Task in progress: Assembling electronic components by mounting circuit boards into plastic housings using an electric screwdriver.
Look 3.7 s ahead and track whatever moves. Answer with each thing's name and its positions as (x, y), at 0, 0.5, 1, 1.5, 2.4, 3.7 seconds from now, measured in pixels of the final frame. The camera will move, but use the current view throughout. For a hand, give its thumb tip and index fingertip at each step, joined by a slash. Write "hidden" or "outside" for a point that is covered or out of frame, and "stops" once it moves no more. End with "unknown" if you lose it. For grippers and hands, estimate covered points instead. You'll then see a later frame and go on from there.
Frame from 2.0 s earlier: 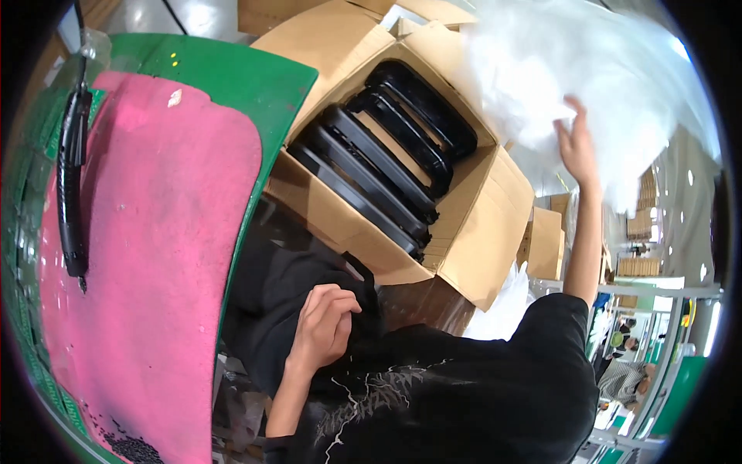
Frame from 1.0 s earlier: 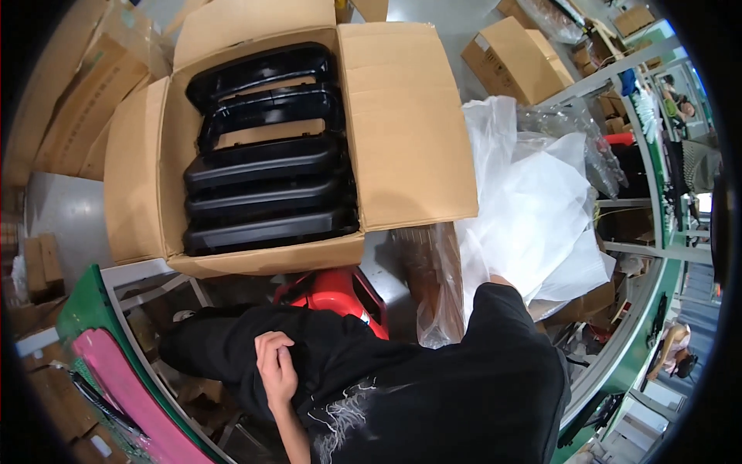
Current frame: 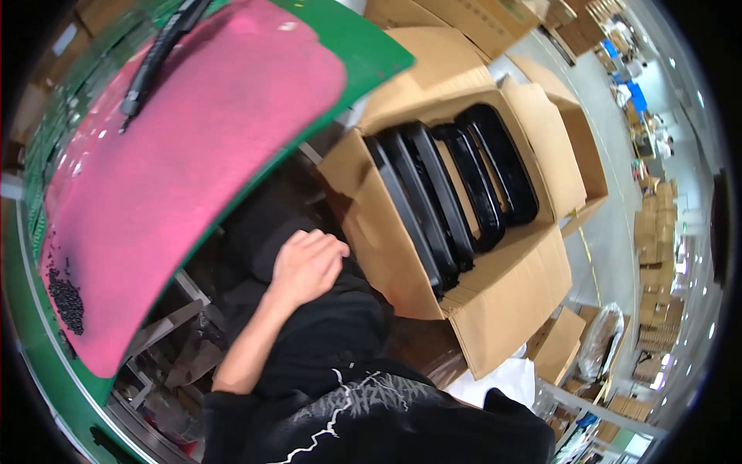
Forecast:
black plastic housing: (403, 215) (422, 201) (447, 192) (576, 118) (173, 168) (182, 181)
green circuit board: hidden (53, 142) (53, 142) (53, 142) (53, 142) (94, 180)
left hand: (337, 256)/(339, 255) (343, 232)/(346, 230) (332, 213)/(328, 210) (327, 266)/(332, 261) (107, 185)/(101, 184) (99, 236)/(54, 174)
right hand: (467, 413)/(462, 411) (430, 214)/(436, 192) (414, 197)/(431, 187) (611, 148)/(619, 134) (66, 156)/(58, 141) (114, 123)/(114, 114)

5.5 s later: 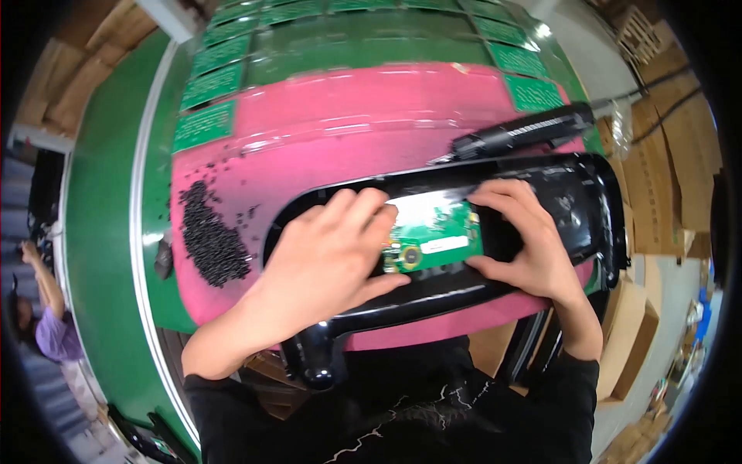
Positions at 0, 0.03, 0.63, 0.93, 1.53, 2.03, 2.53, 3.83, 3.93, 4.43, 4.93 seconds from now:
black electric screwdriver: (519, 132) (519, 132) (519, 132) (519, 132) (531, 125) (522, 83) (578, 311) (607, 197) (605, 194) (599, 181) (593, 263)
few small black screws: hidden hidden hidden hidden hidden hidden (400, 268) (382, 248) (383, 248) stops
left hand: (385, 278)/(386, 214) (388, 277)/(387, 214) (403, 272)/(387, 222) (395, 276)/(388, 215) (247, 211)/(246, 193) (245, 205)/(247, 193) (383, 274)/(389, 259) (372, 248)/(372, 236) (373, 249)/(374, 237) (361, 252)/(388, 238) (358, 240)/(389, 224)
right hand: (475, 258)/(472, 198) (477, 258)/(476, 199) (491, 255)/(480, 191) (487, 254)/(476, 192) (568, 113)/(566, 90) (542, 58)/(514, 34) unknown

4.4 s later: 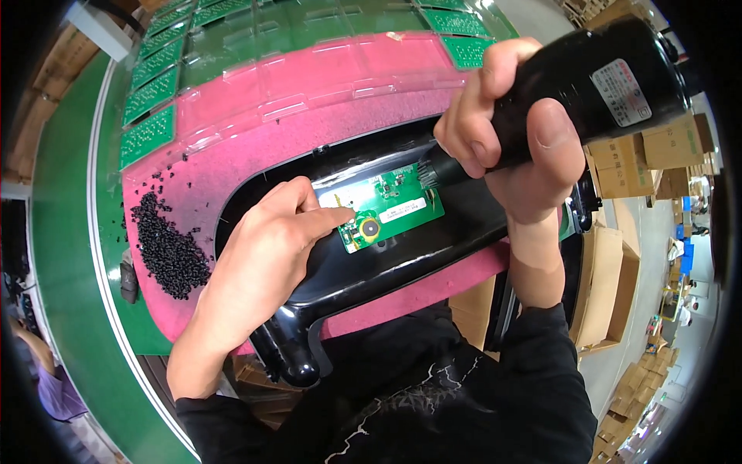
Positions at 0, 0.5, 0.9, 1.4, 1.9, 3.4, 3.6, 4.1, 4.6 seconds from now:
black electric screwdriver: (551, 107) (565, 189) (458, 320) (440, 278) (493, 164) (517, 253) (495, 210) (485, 248) (472, 236)
few small black screws: (343, 221) (344, 218) (345, 216) (340, 216) hidden (349, 245) hidden hidden hidden
left hand: (320, 234)/(344, 214) (315, 221)/(343, 198) (335, 221)/(348, 195) (342, 228)/(345, 194) (326, 217)/(330, 188) (360, 258)/(379, 182) (340, 228)/(358, 175) (315, 207)/(336, 179) (345, 245)/(358, 189)
right hand: (549, 114)/(475, 76) (666, 248)/(588, 117) (644, 421)/(668, 194) (561, 432)/(430, 163) (519, 206)/(405, 79) (670, 302)/(611, 177) (628, 274)/(488, 145) (445, 391)/(404, 220) (511, 361)/(406, 201)

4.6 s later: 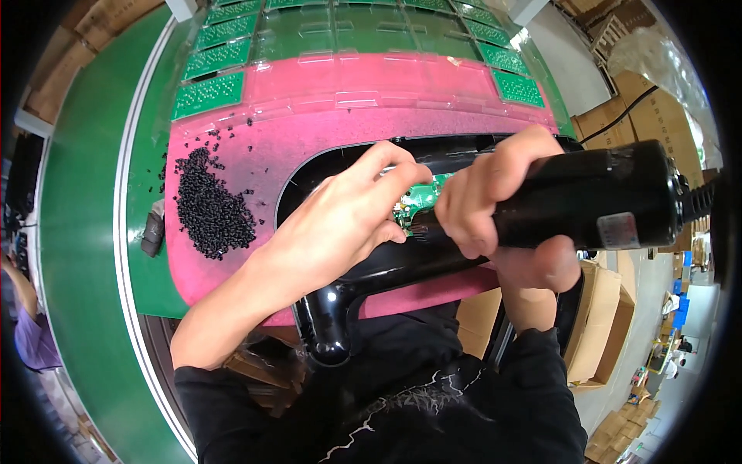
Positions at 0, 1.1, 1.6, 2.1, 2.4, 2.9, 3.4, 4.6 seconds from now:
black plastic housing: (429, 220) (429, 220) (429, 220) (438, 214) (437, 215) (434, 217) (450, 224) (59, 272)
green circuit board: (424, 202) (424, 202) (424, 202) (424, 202) (424, 202) (424, 202) (434, 231) hidden
black electric screwdriver: (545, 203) (571, 245) (592, 240) (589, 198) (587, 205) (582, 170) (513, 112) (513, 112)
left hand: (395, 231)/(422, 181) (416, 243)/(454, 193) (420, 272)/(455, 169) (370, 194)/(321, 152) (353, 170)/(356, 131) (355, 172)/(355, 141) (354, 198)/(343, 191) (51, 268)/(48, 261)
right hand: (580, 277)/(495, 179) (660, 323)/(633, 216) (674, 279)/(630, 181) (632, 201)/(577, 145) (637, 205)/(577, 152) (623, 152)/(570, 126) (654, 226)/(655, 194) (469, 308)/(470, 314)

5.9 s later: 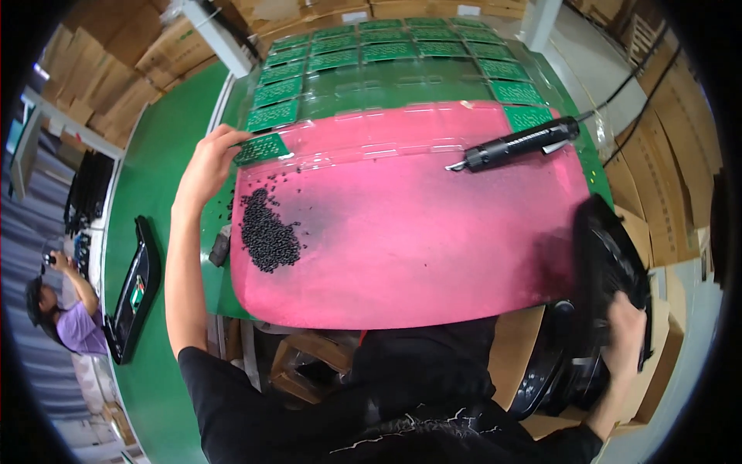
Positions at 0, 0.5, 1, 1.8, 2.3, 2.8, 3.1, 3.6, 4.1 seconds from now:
black plastic housing: (609, 290) (471, 247) stops
green circuit board: (261, 148) (246, 165) (480, 242) (463, 246) (460, 233) stops
black electric screwdriver: (519, 144) (519, 144) (519, 144) (519, 144) (519, 144) (519, 144) (519, 144) (519, 144) (513, 120)
left hand: (237, 150)/(245, 139) (260, 132)/(264, 120) (419, 262)/(449, 246) (422, 265)/(426, 215) (413, 261)/(425, 205) (412, 264)/(426, 207) (413, 265)/(426, 207) (416, 269)/(425, 203) (426, 255)/(419, 199)
right hand: (604, 316)/(617, 311) (436, 283)/(445, 255) (511, 222)/(506, 223) (501, 290)/(508, 228) (500, 258)/(503, 212) (500, 260)/(503, 214) (500, 261)/(502, 214) (535, 218)/(549, 156) (540, 91)/(547, 75)

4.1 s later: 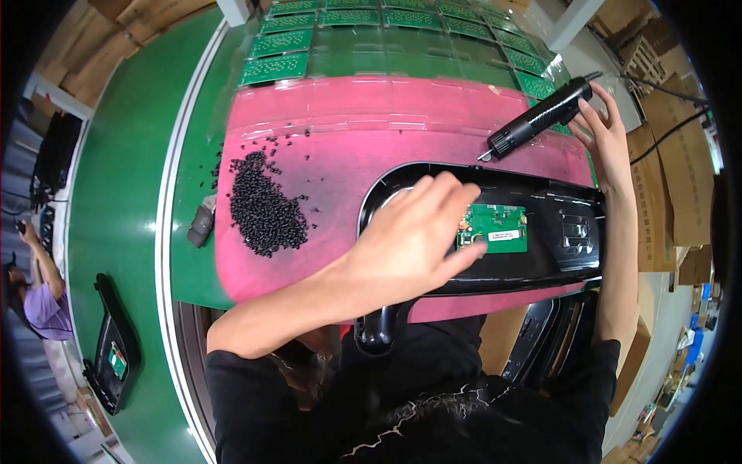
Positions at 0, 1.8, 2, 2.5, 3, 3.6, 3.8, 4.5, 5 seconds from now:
black electric screwdriver: (540, 117) (613, 239) (616, 241) (640, 223) (626, 202) (621, 189) (624, 236) (604, 283) (607, 237)
few small black screws: hidden (461, 244) hidden hidden hidden hidden hidden (471, 266) hidden
left hand: (464, 246)/(466, 186) (463, 258)/(460, 236) (447, 258)/(449, 243) (450, 236)/(443, 228) (450, 269)/(443, 253) (445, 261)/(439, 250) (455, 265)/(452, 249) (456, 279)/(454, 261) (447, 239)/(439, 226)
right hand: (580, 101)/(584, 86) (696, 277)/(657, 210) (694, 270)/(647, 215) (682, 250)/(637, 191) (648, 199)/(603, 171) (625, 189)/(582, 159) (680, 272)/(645, 213) (657, 363)/(665, 301) (659, 330)/(632, 228)

